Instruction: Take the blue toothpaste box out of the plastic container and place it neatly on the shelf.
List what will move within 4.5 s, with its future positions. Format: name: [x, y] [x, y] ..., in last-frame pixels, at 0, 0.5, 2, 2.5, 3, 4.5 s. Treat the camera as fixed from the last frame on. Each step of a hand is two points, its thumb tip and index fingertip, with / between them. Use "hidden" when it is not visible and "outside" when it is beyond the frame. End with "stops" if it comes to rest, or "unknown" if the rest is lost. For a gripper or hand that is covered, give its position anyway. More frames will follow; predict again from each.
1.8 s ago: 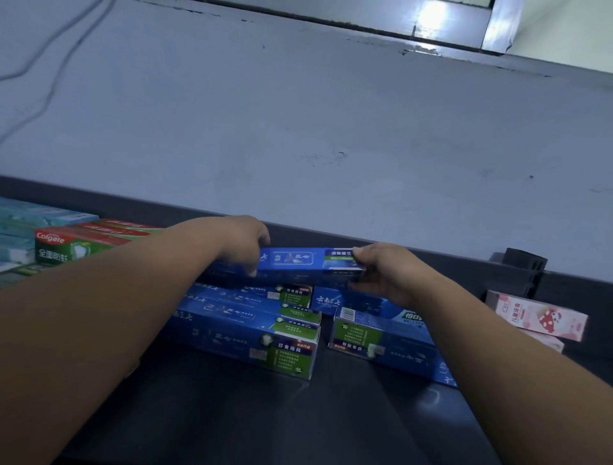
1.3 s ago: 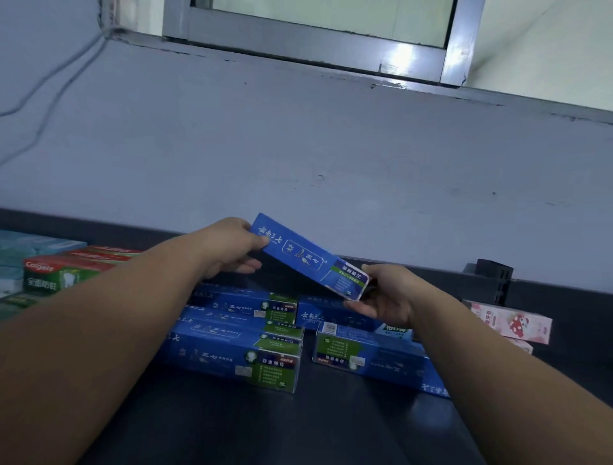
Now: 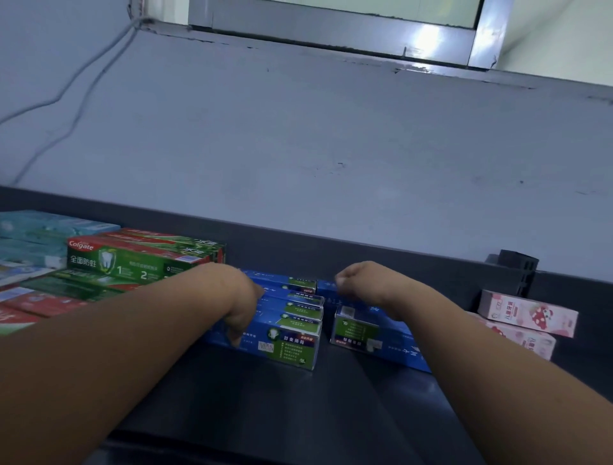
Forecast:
blue toothpaste box with green end: [388, 341] [388, 341] [388, 341] [410, 348] [412, 301] [246, 346]
blue toothpaste box with green end and price sticker: [254, 337] [260, 329] [257, 327] [262, 322] [266, 317] [266, 317]
left hand: [239, 340]/[265, 286] [245, 330]/[261, 280] [262, 312]/[281, 280] [342, 307]/[351, 301] [404, 277]/[402, 265] [227, 332]/[233, 309]
right hand: [340, 281]/[336, 287] [335, 294]/[324, 289] [360, 278]/[347, 273] [444, 359]/[444, 348] [399, 227]/[415, 189] [282, 354]/[320, 318]

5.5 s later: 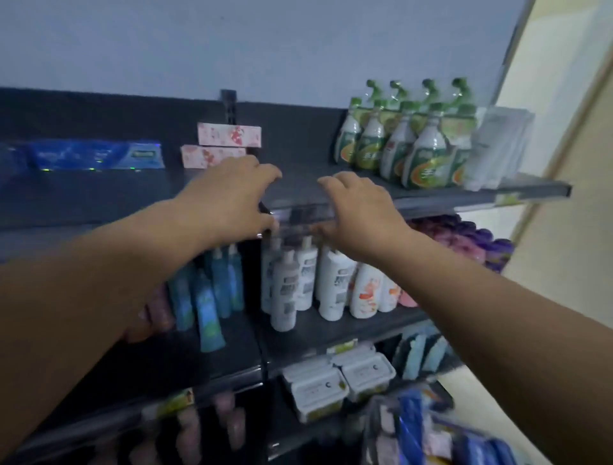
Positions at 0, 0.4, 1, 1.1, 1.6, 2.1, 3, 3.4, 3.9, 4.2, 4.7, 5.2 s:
blue toothpaste box with green end: hidden outside outside outside outside outside outside [458, 403] [427, 294] [390, 233] [205, 144] [8, 117]
blue toothpaste box with light-blue end: hidden outside outside outside outside outside outside [488, 388] [453, 275] [417, 210] [225, 110] [117, 142]
left hand: [278, 223]/[280, 174] [424, 303]/[425, 264] [472, 408]/[464, 378] [482, 427]/[470, 403] [495, 463]/[458, 429] outside/[477, 460] [470, 435]/[464, 437] [459, 373]/[457, 376] [420, 257]/[416, 260] [379, 190]/[379, 200] [188, 102]/[187, 94] outside
right hand: [311, 221]/[320, 174] [456, 303]/[462, 266] [498, 423]/[515, 404] [503, 446]/[522, 433] outside outside outside [487, 417]/[481, 394] [447, 300]/[437, 278] [417, 231]/[401, 218] [243, 137]/[231, 127] [127, 147]/[129, 145]

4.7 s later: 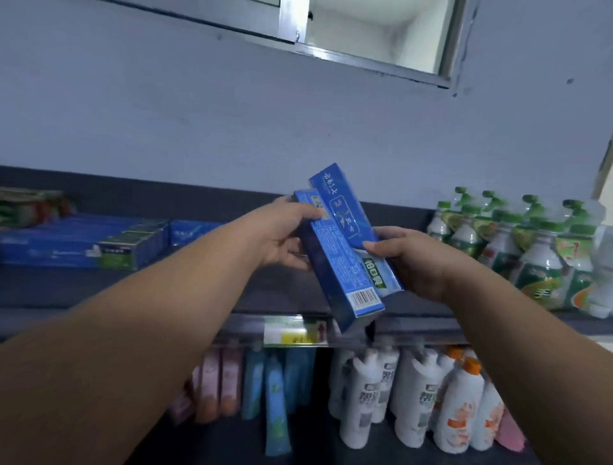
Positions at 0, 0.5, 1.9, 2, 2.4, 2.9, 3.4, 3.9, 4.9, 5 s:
blue toothpaste box with green end: [339, 261] [186, 218] [162, 194] [164, 191] [158, 195] [142, 190] [154, 198] [78, 240] [30, 251] [30, 251]
blue toothpaste box with light-blue end: [354, 228] [247, 237] [215, 245] [215, 245] [215, 245] [215, 245] [215, 245] hidden hidden hidden
left hand: [321, 218]/[319, 210] [175, 188]/[172, 181] [140, 165]/[112, 173] [145, 169]/[119, 171] [148, 179]/[151, 198] [141, 195]/[147, 194] [104, 180]/[115, 183] [41, 241]/[37, 227] [208, 241]/[219, 224] [253, 255]/[260, 232]
right hand: [364, 251]/[350, 238] [254, 242]/[253, 238] [225, 183]/[218, 203] [217, 181]/[202, 206] [198, 211]/[200, 192] [198, 213]/[196, 197] [209, 217]/[206, 203] [157, 245]/[147, 230] [210, 252]/[225, 228] [251, 261]/[268, 237]

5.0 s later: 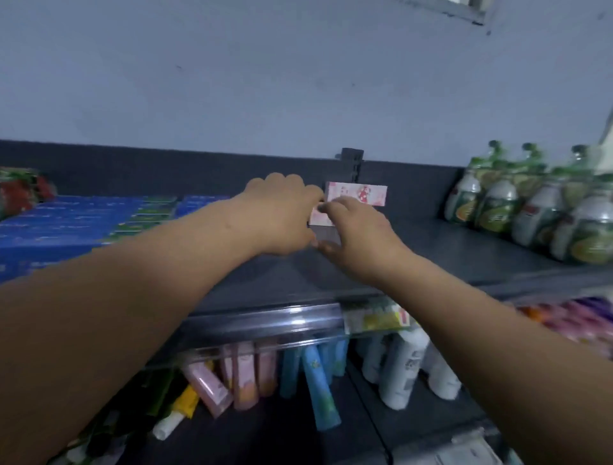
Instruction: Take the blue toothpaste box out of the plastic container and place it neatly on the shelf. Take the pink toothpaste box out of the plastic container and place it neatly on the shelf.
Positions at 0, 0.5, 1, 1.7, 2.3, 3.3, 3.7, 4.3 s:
blue toothpaste box with handwritten price: hidden outside outside outside outside outside outside [559, 252]
left hand: [316, 233]/[316, 205] [550, 320]/[538, 274] outside outside outside outside outside [573, 193]/[528, 209]
right hand: [309, 240]/[320, 210] [579, 326]/[584, 287] outside outside outside outside outside [559, 228]/[556, 227]

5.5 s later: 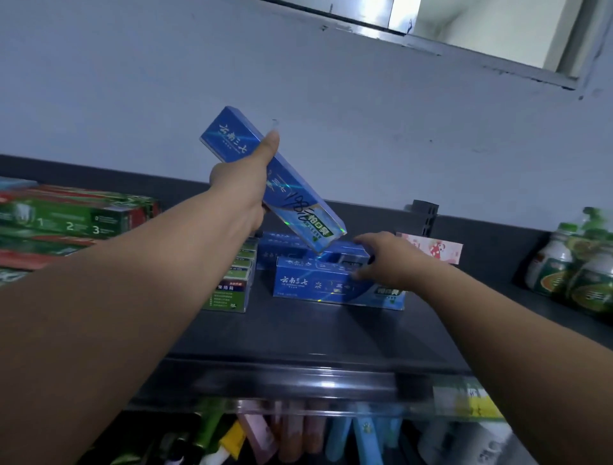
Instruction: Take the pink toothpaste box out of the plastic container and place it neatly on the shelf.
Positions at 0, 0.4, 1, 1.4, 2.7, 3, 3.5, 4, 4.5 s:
blue toothpaste box with handwritten price: [274, 179] [284, 184] [292, 191] [324, 208] [322, 278] [331, 286] stops
blue toothpaste box with light-blue end: [339, 285] [328, 280] [318, 263] [344, 262] [344, 262] [344, 262] hidden hidden hidden
left hand: [281, 128]/[262, 155] [289, 138]/[271, 162] [289, 147]/[276, 171] [312, 166]/[303, 187] [284, 263]/[286, 251] [331, 272]/[328, 238] [529, 323]/[512, 267] outside outside
right hand: [348, 277]/[353, 240] [370, 294]/[389, 282] [352, 275]/[371, 263] [350, 238]/[350, 229] [358, 282]/[375, 262] [365, 281]/[375, 261] [572, 337]/[584, 293] outside outside

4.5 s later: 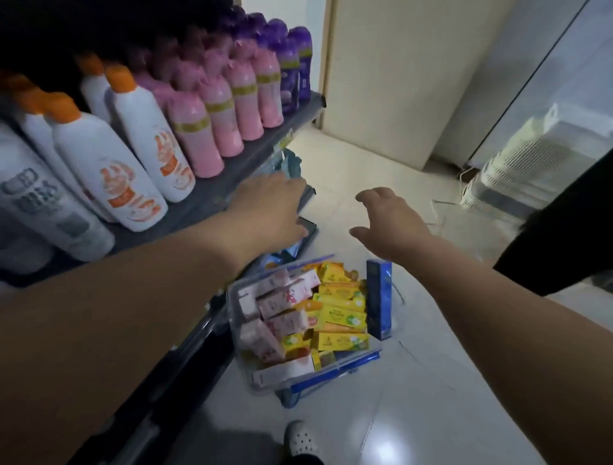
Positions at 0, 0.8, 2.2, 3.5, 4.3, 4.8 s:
left hand: [309, 227]/[298, 187] [332, 255]/[320, 226] outside unknown
right hand: [350, 228]/[358, 195] [372, 271]/[382, 265] outside unknown

